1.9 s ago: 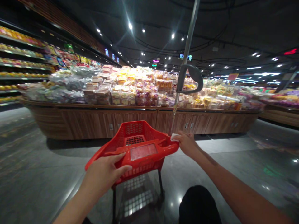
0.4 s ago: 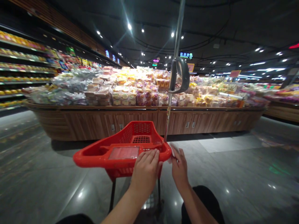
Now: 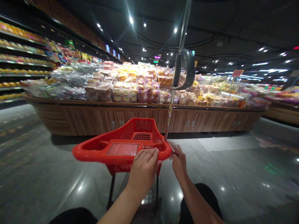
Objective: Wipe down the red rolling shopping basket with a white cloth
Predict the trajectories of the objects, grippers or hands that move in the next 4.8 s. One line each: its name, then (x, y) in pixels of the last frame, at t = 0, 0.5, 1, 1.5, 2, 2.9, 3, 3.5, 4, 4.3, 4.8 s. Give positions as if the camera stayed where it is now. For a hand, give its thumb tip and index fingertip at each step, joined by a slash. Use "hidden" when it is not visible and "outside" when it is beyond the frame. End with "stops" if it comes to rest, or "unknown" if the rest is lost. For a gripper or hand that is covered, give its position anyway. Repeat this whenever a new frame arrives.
red rolling shopping basket: (133, 142) (130, 142) (129, 142) (130, 143) (136, 144) (140, 146) (141, 146) (146, 145) (150, 148) (155, 149) (153, 150)
white cloth: (171, 147) (163, 141) (162, 145) (168, 156) (165, 162) (165, 151) (166, 149) (166, 149) (162, 153) (158, 157) (161, 154)
left hand: (159, 160)/(160, 151) (156, 162)/(158, 153) (154, 162)/(156, 153) (150, 168)/(154, 157) (143, 177)/(148, 163) (135, 182)/(141, 166) (135, 180)/(140, 166) (133, 173)/(138, 161) (143, 180)/(145, 161) (144, 171)/(146, 160) (138, 169)/(142, 162)
right hand: (173, 155)/(168, 144) (170, 143)/(161, 147) (167, 147)/(158, 152) (172, 164)/(163, 153) (170, 171)/(162, 159) (170, 157)/(161, 148) (169, 156)/(160, 148) (169, 158)/(159, 149) (167, 160)/(156, 150) (165, 165)/(154, 154) (165, 165)/(155, 154)

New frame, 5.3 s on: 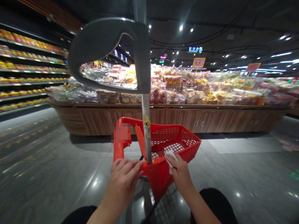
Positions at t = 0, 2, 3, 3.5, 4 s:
white cloth: (170, 158) hidden (140, 126) (141, 124) hidden
left hand: (140, 169)/(145, 164) (130, 168)/(132, 164) (129, 169)/(131, 165) unknown

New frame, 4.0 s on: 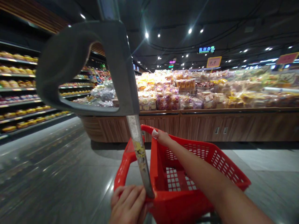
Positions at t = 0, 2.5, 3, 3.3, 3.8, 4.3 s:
red rolling shopping basket: (180, 177) (184, 186) stops

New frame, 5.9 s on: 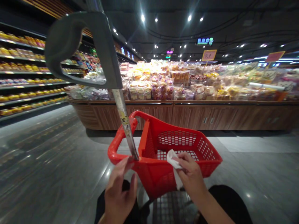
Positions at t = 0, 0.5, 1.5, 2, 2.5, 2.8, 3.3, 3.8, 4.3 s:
red rolling shopping basket: (169, 154) (168, 154) (167, 152) (168, 151) (167, 150) (167, 150) (167, 150) (165, 148) (164, 147)
white cloth: (173, 159) (161, 160) (175, 159) (174, 160) (182, 159) (193, 159) (194, 159) (195, 159) (196, 159)
left hand: (137, 174)/(134, 162) (139, 159)/(135, 155) (146, 160)/(135, 154) (144, 158)/(135, 155) (144, 157)/(134, 154) (140, 154)/(133, 153) (138, 151)/(131, 149) (134, 146)/(127, 144) (132, 145)/(126, 142)
right hand: (174, 167)/(167, 163) (163, 166)/(155, 159) (179, 166)/(173, 156) (179, 166)/(172, 155) (187, 166)/(180, 155) (195, 165)/(189, 155) (197, 166)/(191, 155) (199, 165)/(192, 155) (200, 165)/(193, 155)

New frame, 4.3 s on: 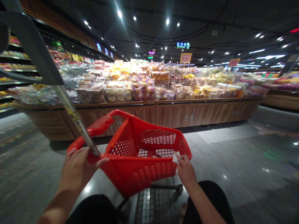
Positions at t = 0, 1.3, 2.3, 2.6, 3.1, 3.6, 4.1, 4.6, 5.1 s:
red rolling shopping basket: (143, 152) (139, 147) (135, 145) (133, 145) (132, 147) (131, 146) (131, 147) (129, 149) (129, 150)
white cloth: (176, 158) (174, 161) (178, 162) (175, 166) (172, 170) (175, 165) (172, 166) (168, 173) (167, 179)
left hand: (103, 156)/(95, 153) (154, 155)/(152, 156) (143, 157)/(142, 158) (142, 158)/(140, 159) (137, 164)/(133, 162) (156, 171)/(155, 164) (167, 174)/(166, 175) (162, 182)/(161, 182) (161, 187)/(159, 188)
right hand: (179, 164)/(173, 155) (180, 167)/(172, 156) (181, 168)/(172, 159) (180, 172)/(170, 162) (178, 176)/(168, 167) (181, 172)/(172, 162) (175, 171)/(168, 162) (172, 177)/(164, 168) (171, 182)/(163, 174)

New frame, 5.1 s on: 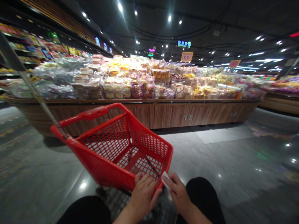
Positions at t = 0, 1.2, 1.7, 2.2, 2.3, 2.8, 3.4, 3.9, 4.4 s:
white cloth: (166, 180) (172, 164) (170, 166) (174, 164) (171, 165) (168, 166) (165, 178) (167, 176) (166, 174)
left hand: (160, 188)/(157, 189) (153, 193)/(150, 197) (150, 193)/(145, 197) (142, 200)/(138, 202) (144, 195)/(143, 191) (151, 188)/(148, 193) (149, 192)/(146, 196) (145, 195)/(141, 200) (139, 197)/(134, 204)
right hand: (170, 183)/(162, 174) (176, 172)/(168, 162) (175, 175)/(166, 164) (179, 171)/(170, 159) (178, 173)/(168, 162) (173, 176)/(164, 165) (172, 183)/(162, 173) (172, 180)/(162, 174) (171, 176)/(161, 173)

